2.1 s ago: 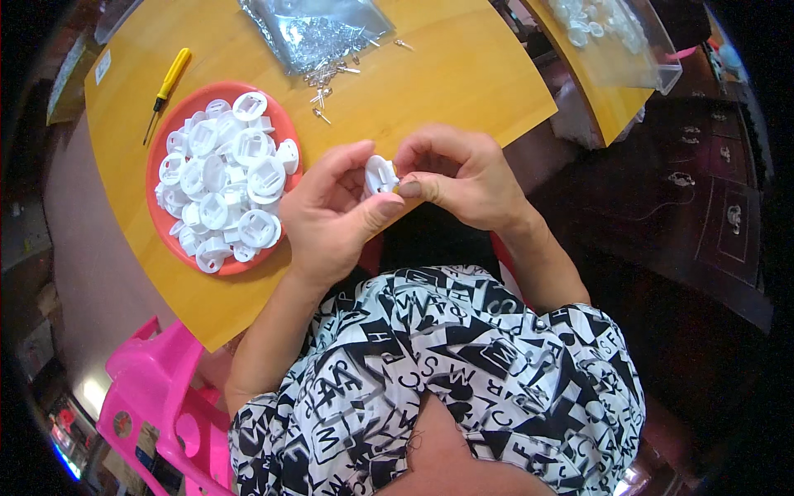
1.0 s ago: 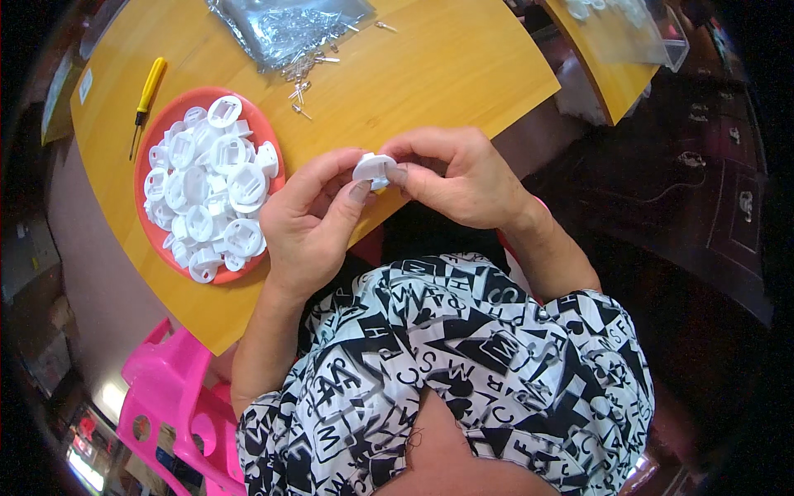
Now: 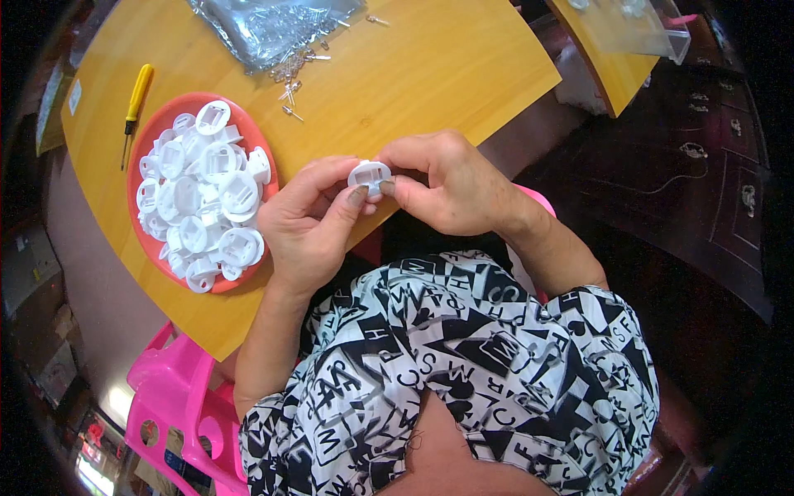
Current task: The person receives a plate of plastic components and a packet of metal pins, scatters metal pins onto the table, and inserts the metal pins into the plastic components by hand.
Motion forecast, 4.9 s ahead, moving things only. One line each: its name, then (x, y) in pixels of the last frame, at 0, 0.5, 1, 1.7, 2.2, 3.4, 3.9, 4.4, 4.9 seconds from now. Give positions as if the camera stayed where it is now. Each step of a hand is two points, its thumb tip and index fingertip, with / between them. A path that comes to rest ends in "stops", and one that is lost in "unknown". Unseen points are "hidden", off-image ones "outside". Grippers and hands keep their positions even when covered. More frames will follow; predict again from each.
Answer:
round white plastic component: (370, 177) (376, 168) (366, 172) (373, 166) (371, 165) (351, 156) (355, 139) (438, 45) (430, 59)
left hand: (361, 191)/(360, 165) (362, 180)/(361, 155) (357, 179)/(360, 157) (363, 176)/(364, 151) (364, 175)/(363, 150) (344, 160)/(343, 144) (336, 168)/(333, 140) (349, 168)/(344, 136) (354, 171)/(351, 140)
right hand: (397, 186)/(384, 183) (399, 180)/(384, 176) (385, 182)/(378, 178) (398, 169)/(380, 162) (391, 174)/(377, 163) (376, 148)/(372, 143) (371, 133)/(360, 137) (460, 50)/(441, 49) (452, 61)/(434, 58)

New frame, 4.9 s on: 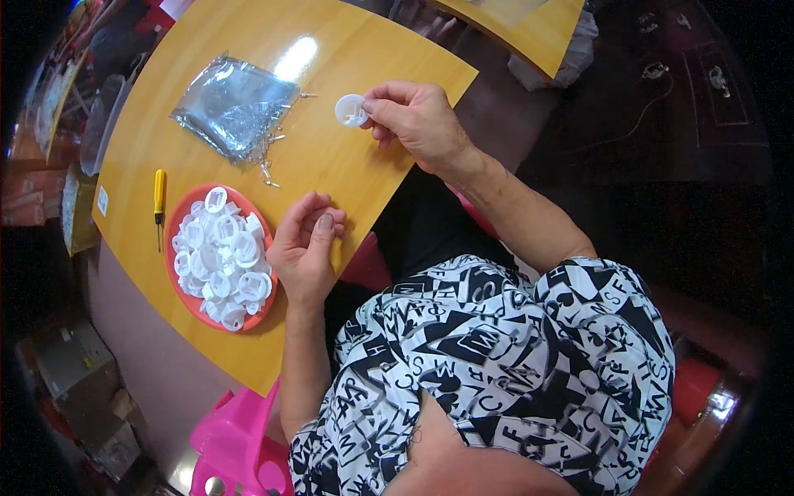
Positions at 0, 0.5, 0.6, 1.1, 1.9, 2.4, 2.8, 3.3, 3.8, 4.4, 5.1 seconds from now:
round white plastic component: (351, 110) (355, 121) (338, 125) (171, 151) (209, 215) (300, 233) (311, 230) (311, 230) (271, 170) (167, 183) (167, 183)
left hand: (326, 219)/(318, 195) (360, 237)/(351, 221) (356, 257)/(345, 240) (304, 324)/(294, 317) (244, 289)/(222, 260) (294, 243)/(292, 220) (308, 244)/(296, 223) (313, 246)/(299, 226) (332, 298)/(311, 285) (277, 306)/(264, 299) (258, 293)/(235, 282)
right hand: (367, 104)/(356, 107) (377, 108)/(368, 114) (361, 110)/(355, 115) (180, 135)/(194, 139) (225, 184)/(227, 185) (315, 218)/(309, 218) (324, 225)/(310, 225) (324, 223)/(315, 227) (286, 156)/(286, 151) (173, 159)/(186, 143) (275, 185)/(281, 175)

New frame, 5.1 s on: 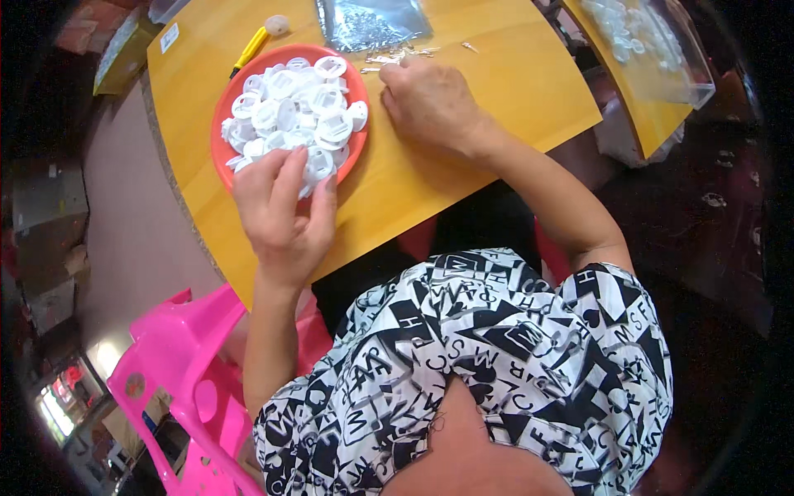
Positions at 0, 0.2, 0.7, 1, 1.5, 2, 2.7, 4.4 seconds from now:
round white plastic component: hidden hidden (334, 173) (386, 169) (408, 166) (401, 161) (412, 158) (419, 156)
two-legged metal pin: hidden hidden (431, 121) (421, 169) (427, 155) (433, 135) (432, 130) (441, 161)
left hand: (320, 183)/(308, 154) (319, 174)/(310, 149) (320, 170)/(309, 139) (369, 164)/(393, 139) (391, 157)/(410, 139) (375, 136)/(411, 138) (404, 164)/(415, 131) (419, 171)/(417, 135)
right hand: (392, 91)/(401, 87) (388, 91)/(394, 87) (428, 106)/(428, 121) (425, 139)/(411, 157) (430, 133)/(419, 151) (437, 118)/(425, 130) (448, 126)/(435, 128) (460, 168)/(453, 159)

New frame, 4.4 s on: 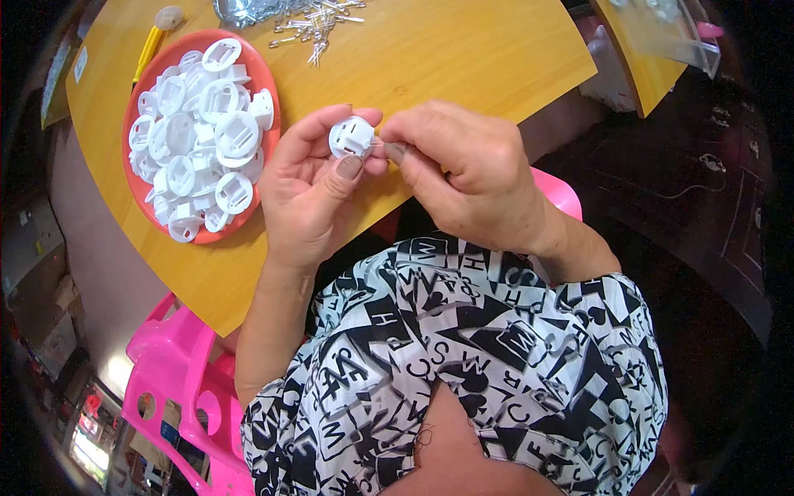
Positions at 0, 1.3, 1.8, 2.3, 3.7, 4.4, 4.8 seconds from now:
round white plastic component: (351, 138) (353, 136) (350, 137) (349, 136) (367, 146) (373, 148) (364, 147)
left hand: (352, 158)/(346, 109) (364, 158)/(341, 107) (361, 157)/(337, 109) (355, 153)/(337, 107) (351, 159)/(359, 113) (364, 167)/(364, 115) (337, 151)/(363, 109)
right hand: (404, 149)/(392, 141) (396, 155)/(402, 141) (399, 155)/(391, 145) (393, 146)/(385, 136) (400, 135)/(401, 129) (406, 143)/(416, 148) (395, 147)/(381, 144)

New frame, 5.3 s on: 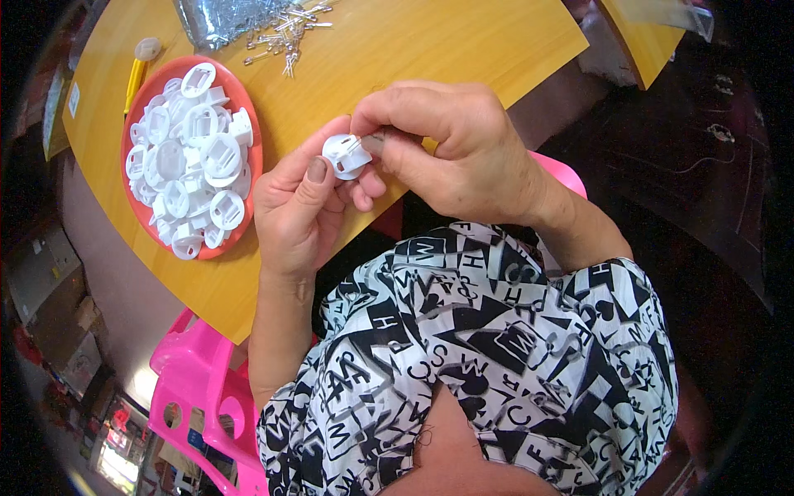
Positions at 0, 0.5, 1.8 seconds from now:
round white plastic component: (346, 156) (348, 159) (335, 144)
left hand: (315, 162)/(348, 119) (317, 167)/(351, 125) (328, 172)/(313, 123)

